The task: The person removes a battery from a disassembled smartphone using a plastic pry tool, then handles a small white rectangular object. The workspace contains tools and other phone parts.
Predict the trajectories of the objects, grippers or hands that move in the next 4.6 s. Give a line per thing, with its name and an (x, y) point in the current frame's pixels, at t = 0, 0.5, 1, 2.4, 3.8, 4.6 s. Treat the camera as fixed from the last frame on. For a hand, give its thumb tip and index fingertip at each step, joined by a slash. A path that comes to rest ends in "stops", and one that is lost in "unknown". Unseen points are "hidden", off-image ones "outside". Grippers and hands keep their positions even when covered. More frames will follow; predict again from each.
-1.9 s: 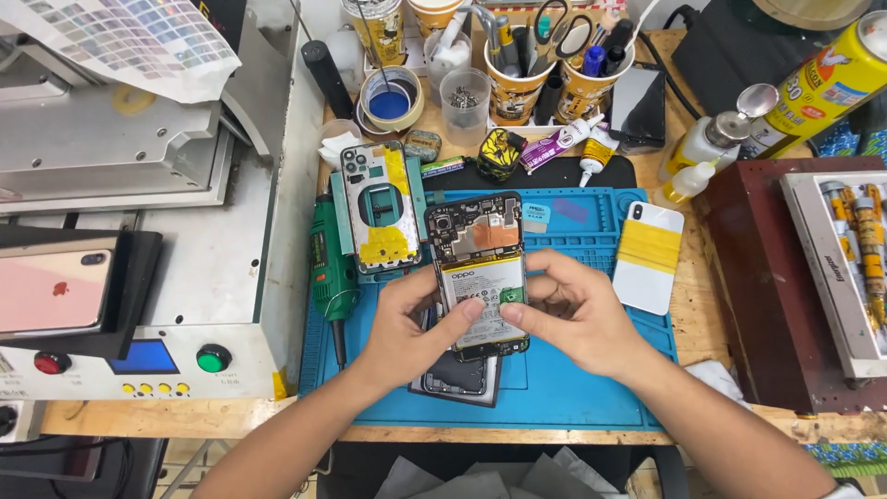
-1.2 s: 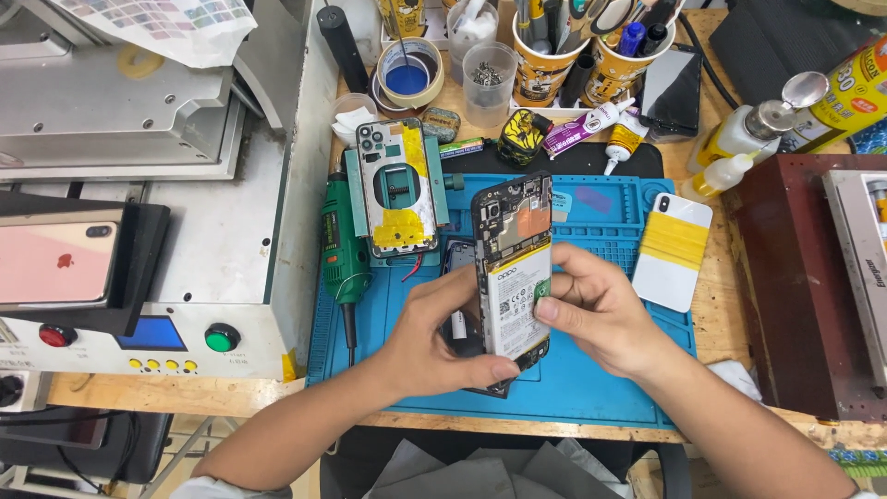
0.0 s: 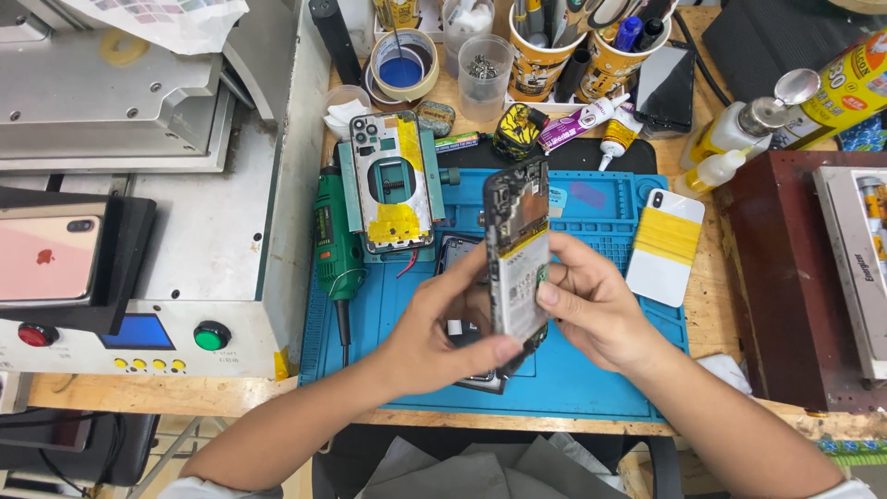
opened Oppo smartphone with exposed battery: (518, 266) (507, 253) (503, 257) (506, 268) (497, 260) (513, 269)
left hand: (520, 351)/(506, 238) (497, 281)/(503, 237) (501, 284)/(504, 244) (507, 298)/(511, 275) (504, 277)/(510, 267) (513, 298)/(521, 283)
right hand: (541, 286)/(514, 239) (526, 293)/(521, 232) (528, 300)/(521, 238) (562, 257)/(550, 241) (567, 247)/(556, 242) (593, 239)/(577, 232)

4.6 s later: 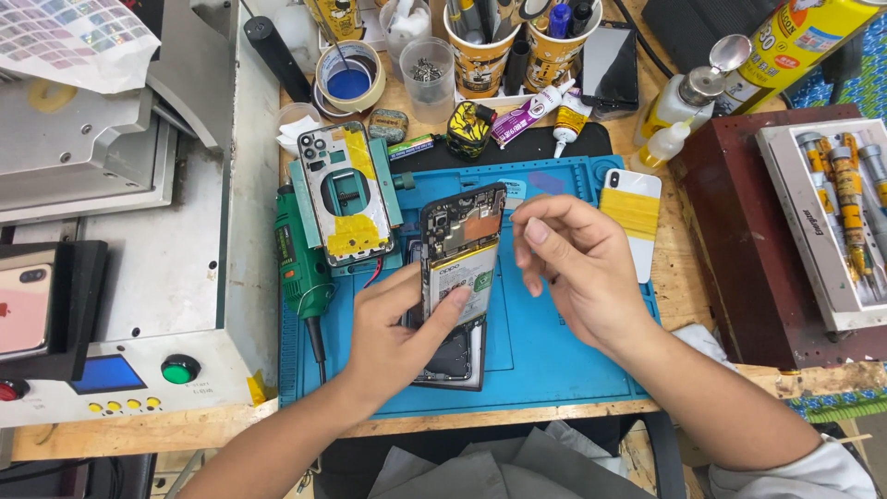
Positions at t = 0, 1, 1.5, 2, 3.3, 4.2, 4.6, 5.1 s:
opened Oppo smartphone with exposed battery: (460, 263) (462, 256) (464, 261) (477, 272) (480, 292) (480, 306) (474, 303) (363, 232)
tiny black phone component: hidden hidden hidden hidden (528, 254) (535, 274) (525, 287) (462, 283)
left hand: (464, 292)/(470, 277) (462, 287)/(466, 270) (462, 287)/(467, 264) (475, 301)/(471, 270) (480, 329)/(479, 323) (483, 335)/(483, 331) (472, 328)/(480, 321) (373, 257)/(383, 260)
right hand: (533, 224)/(517, 220) (531, 244)/(507, 213) (533, 246)/(508, 214) (537, 244)/(522, 228) (522, 250)/(536, 248) (531, 273)/(538, 261) (528, 281)/(528, 271) (466, 280)/(466, 276)

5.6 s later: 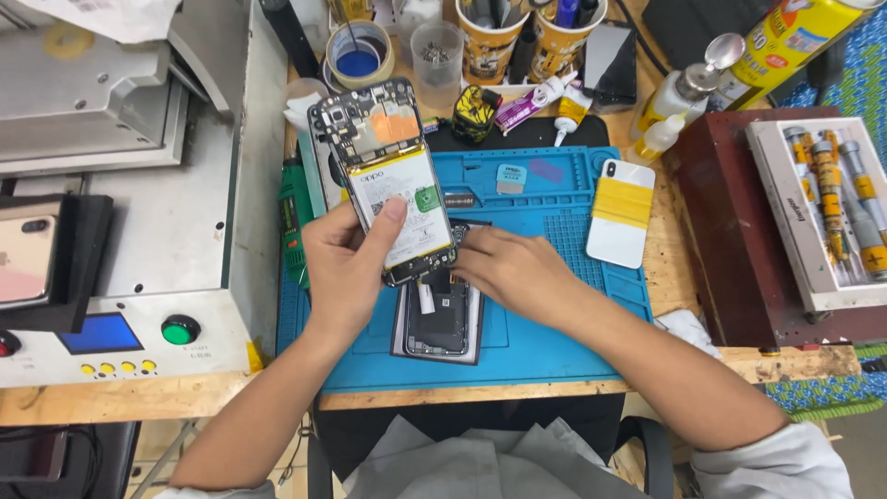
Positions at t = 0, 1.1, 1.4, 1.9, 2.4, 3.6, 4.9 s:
opened Oppo smartphone with exposed battery: (389, 182) (448, 198) (459, 193) (478, 171) (486, 187) (498, 185) (493, 193)
left hand: (402, 195)/(395, 236) (454, 214)/(458, 202) (459, 217)/(453, 185) (441, 204)/(440, 166) (449, 212)/(438, 155) (461, 223)/(469, 215) (461, 227)/(463, 228)
right hand: (457, 265)/(454, 264) (487, 212)/(476, 195) (482, 213)/(469, 198) (510, 190)/(489, 186) (504, 194)/(480, 187) (484, 227)/(481, 190) (500, 214)/(477, 191)

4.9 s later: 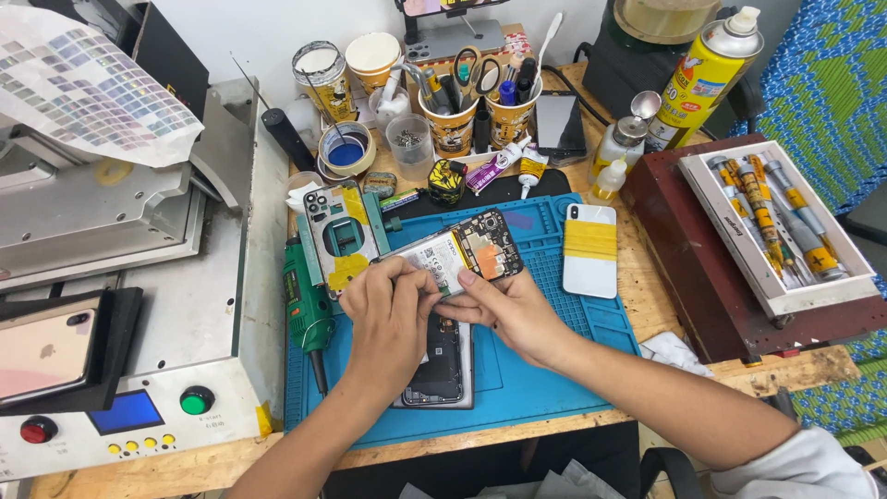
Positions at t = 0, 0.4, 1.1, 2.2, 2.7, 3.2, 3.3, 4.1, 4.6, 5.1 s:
opened Oppo smartphone with exposed battery: (455, 258) (457, 252) (445, 268) (452, 259) (446, 259) (446, 264) (446, 264) (444, 280) (446, 274) (448, 265)
left hand: (430, 290)/(431, 291) (440, 296)/(446, 276) (428, 294)/(430, 292) (435, 302)/(438, 284) (448, 324)/(449, 284) (433, 304)/(436, 288) (433, 301)/(436, 291) (427, 302)/(434, 298) (435, 308)/(439, 305) (431, 304)/(440, 304)
right hand: (462, 275)/(443, 257) (466, 268)/(450, 246) (445, 284)/(430, 267) (457, 272)/(446, 254) (455, 274)/(444, 254) (450, 278)/(438, 254) (452, 281)/(438, 258) (440, 286)/(434, 299) (449, 286)/(436, 283) (455, 286)/(445, 262)

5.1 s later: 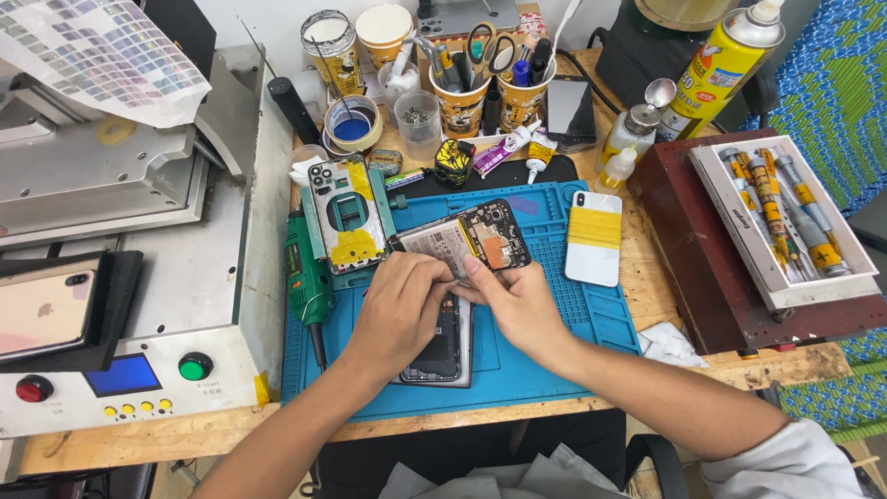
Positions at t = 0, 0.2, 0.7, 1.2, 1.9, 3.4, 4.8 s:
opened Oppo smartphone with exposed battery: (462, 243) (461, 243) (455, 242) (446, 248) (447, 245) (455, 245) (558, 320)
left hand: (443, 280)/(452, 280) (442, 280)/(452, 281) (440, 279)/(443, 261) (444, 281)/(448, 275) (453, 288)/(453, 274) (457, 291)/(454, 260) outside
right hand: (467, 264)/(457, 240) (467, 262)/(456, 241) (460, 258)/(447, 238) (457, 260)/(438, 247) (472, 250)/(441, 253) (464, 279)/(455, 258) (562, 355)/(545, 351)

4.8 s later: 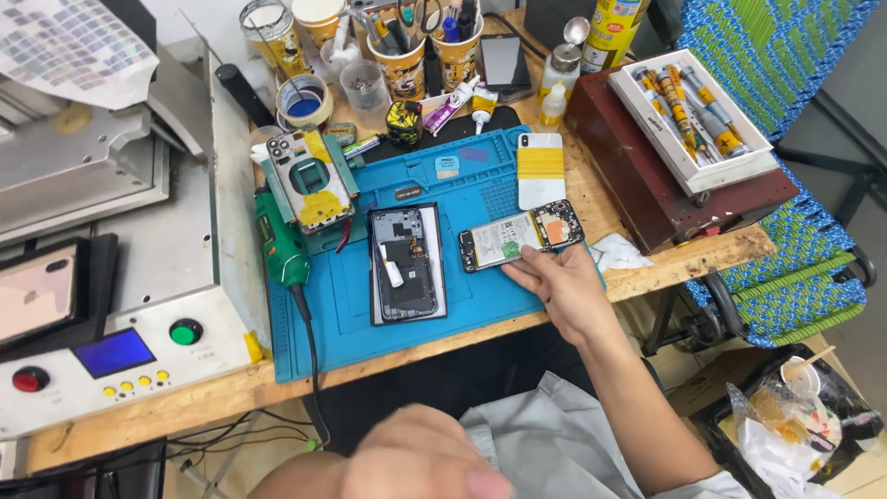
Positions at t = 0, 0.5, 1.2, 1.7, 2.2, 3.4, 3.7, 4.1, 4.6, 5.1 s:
opened Oppo smartphone with exposed battery: (521, 236) (513, 256) (532, 229) stops
right hand: (521, 248)/(508, 251) (528, 274)/(509, 283) (627, 299)/(591, 284) (722, 91)/(756, 61) (715, 89)/(734, 61) (734, 113)/(738, 47) (766, 76)/(752, 45) (741, 100)/(745, 103) (764, 102)/(758, 125) (762, 94)/(759, 116)

